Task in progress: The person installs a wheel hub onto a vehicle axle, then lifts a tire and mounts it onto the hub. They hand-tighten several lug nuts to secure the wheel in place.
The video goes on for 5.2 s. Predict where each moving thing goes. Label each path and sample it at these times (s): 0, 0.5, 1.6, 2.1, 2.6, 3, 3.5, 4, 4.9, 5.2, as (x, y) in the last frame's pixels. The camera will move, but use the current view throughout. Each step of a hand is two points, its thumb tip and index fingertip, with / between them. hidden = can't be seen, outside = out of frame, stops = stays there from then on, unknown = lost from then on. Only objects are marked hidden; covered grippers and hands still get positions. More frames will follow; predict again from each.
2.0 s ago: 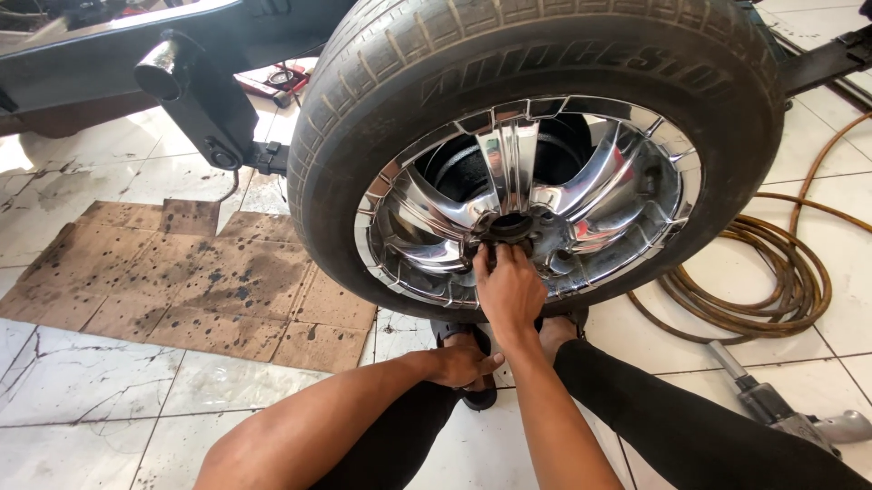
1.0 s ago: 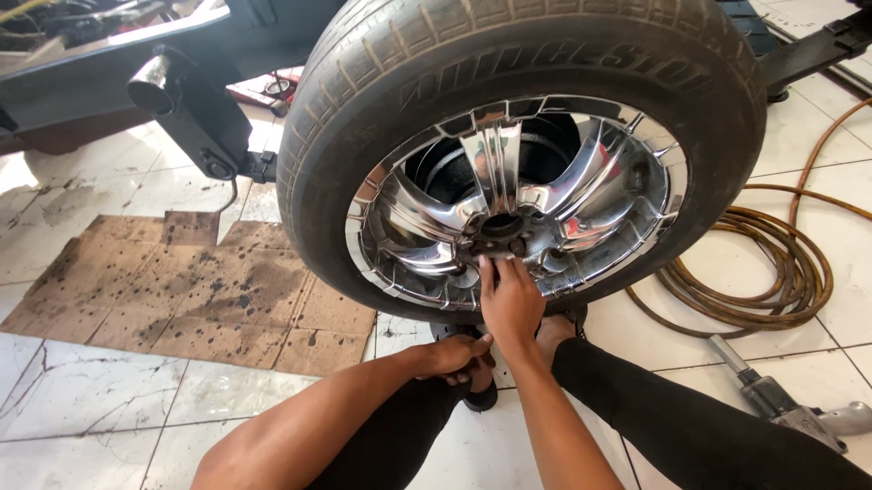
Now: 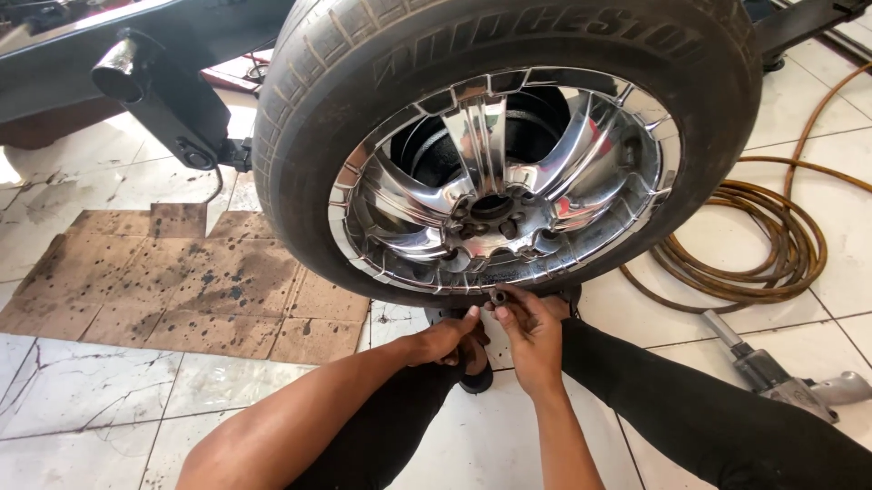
dark metal lug nut: (499, 295) (461, 220) (453, 212) (455, 210) (455, 210) (459, 204) stops
left hand: (474, 304)/(486, 345) (490, 329)/(489, 366) (488, 328)/(486, 366) (488, 329)/(484, 370) (488, 329)/(484, 369) (488, 330)/(484, 368) (487, 332)/(482, 369) (487, 334)/(455, 372) (486, 340)/(461, 368) (486, 343)/(462, 370)
right hand: (497, 308)/(500, 287) (465, 230)/(474, 218) (462, 213)/(456, 214) (461, 204)/(449, 224) (460, 210)/(453, 228) (455, 208)/(475, 195) (450, 217)/(469, 208) (452, 208)/(463, 219) (454, 204)/(467, 205) (448, 203)/(456, 208)

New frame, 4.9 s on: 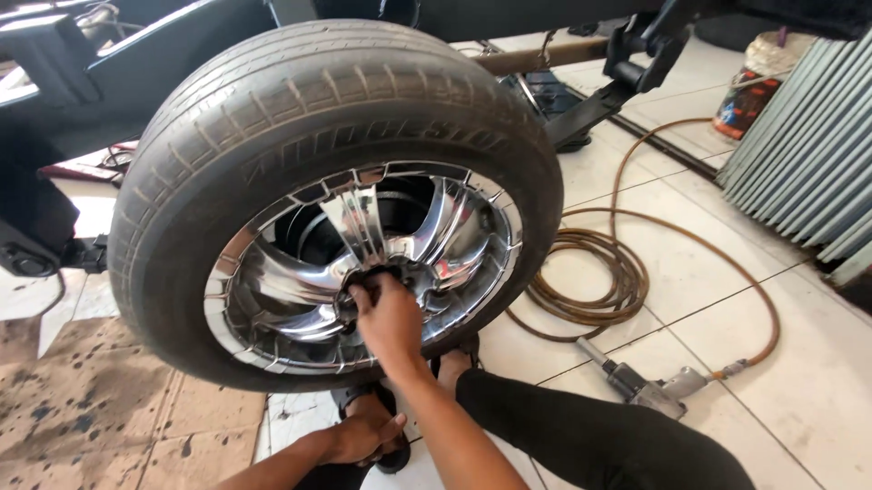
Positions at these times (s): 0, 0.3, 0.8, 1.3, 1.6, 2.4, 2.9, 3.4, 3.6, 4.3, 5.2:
dark metal lug nut: (360, 284) (356, 283) (353, 288) (350, 292) (341, 303) stops
dark metal lug nut: hidden hidden hidden hidden hidden (390, 378) (391, 381) (410, 289) (414, 290) (414, 276) (408, 278)
left hand: (403, 415)/(382, 453) (403, 419)/(383, 455) (402, 419)/(380, 460) (404, 423)/(384, 462) (380, 406)/(387, 426) (367, 371)/(375, 365) (383, 381)/(381, 377) (399, 394)/(401, 411) (413, 422)/(408, 437) (409, 424)/(405, 438) (407, 435)/(396, 448)
right hand: (353, 288)/(365, 286) (348, 287)/(356, 290) (348, 285)/(357, 289) (346, 293)/(352, 296) (360, 332)/(366, 334) (394, 385)/(394, 366) (387, 392)/(390, 374) (402, 291)/(414, 284) (404, 287)/(416, 282) (417, 276)/(417, 280) (415, 275)/(403, 281)

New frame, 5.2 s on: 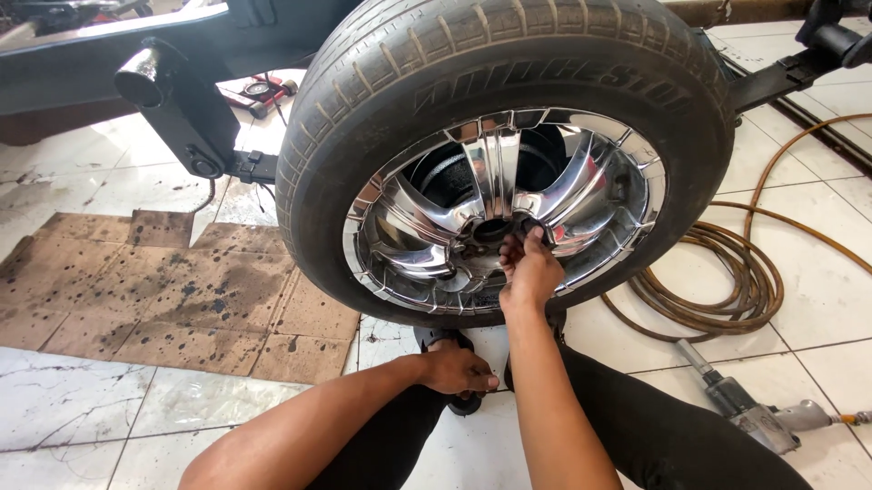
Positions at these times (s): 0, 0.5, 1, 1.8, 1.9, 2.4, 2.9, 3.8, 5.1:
left hand: (499, 382)/(482, 392) (498, 388)/(480, 391) (489, 394)/(482, 390) (484, 398)/(477, 390) (483, 400)/(477, 391) (480, 399)/(478, 390) (479, 402)/(477, 390) (474, 402)/(473, 390) (468, 406)/(470, 400)

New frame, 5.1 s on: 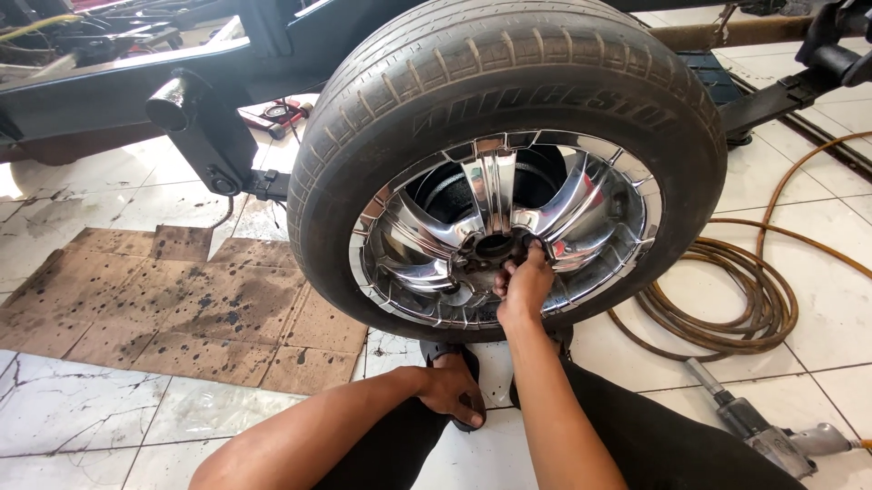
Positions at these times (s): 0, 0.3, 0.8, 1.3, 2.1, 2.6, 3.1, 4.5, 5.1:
gray pneumatic impact wrench: (759, 433) (759, 433) (759, 433) (759, 433) (759, 433) (759, 433) (759, 433) (774, 412) (793, 477)
dark metal lug nut: (527, 245) (525, 244) (526, 244) (520, 247) (525, 245) (523, 245) (512, 241) (544, 252) (544, 252)
left hand: (480, 424)/(482, 418) (479, 425)/(481, 417) (480, 426)/(481, 417) (477, 426)/(479, 420) (479, 422)/(479, 414) (478, 423)/(479, 414) (476, 423)/(477, 412) (457, 452)/(463, 439) (457, 461)/(455, 449)
right hand: (534, 242)/(517, 254) (529, 243)/(517, 253) (534, 243)/(513, 256) (522, 243)/(508, 251) (525, 242)/(513, 253) (530, 242)/(508, 258) (491, 229)/(502, 238) (694, 370)/(719, 343) (714, 445)/(709, 431)

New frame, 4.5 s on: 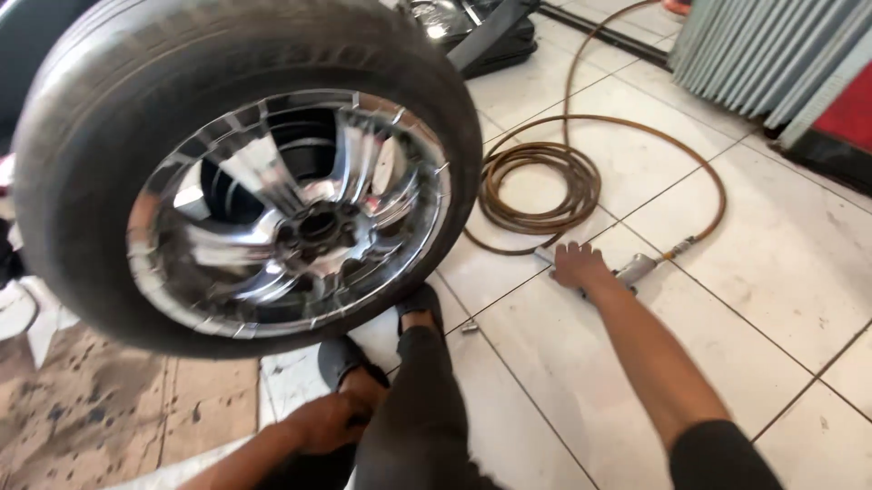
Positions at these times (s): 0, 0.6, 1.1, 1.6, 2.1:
gray pneumatic impact wrench: (606, 282) (631, 327) (696, 343) (763, 387) (792, 381)
left hand: (365, 436)/(370, 422) (366, 444)/(365, 434) (365, 457)/(357, 446) (375, 467)/(371, 456) (371, 455)/(370, 447)
right hand: (549, 274)/(560, 245) (577, 327)/(571, 318) (635, 340)/(644, 359) (760, 400)/(722, 396) (764, 388)/(759, 396)

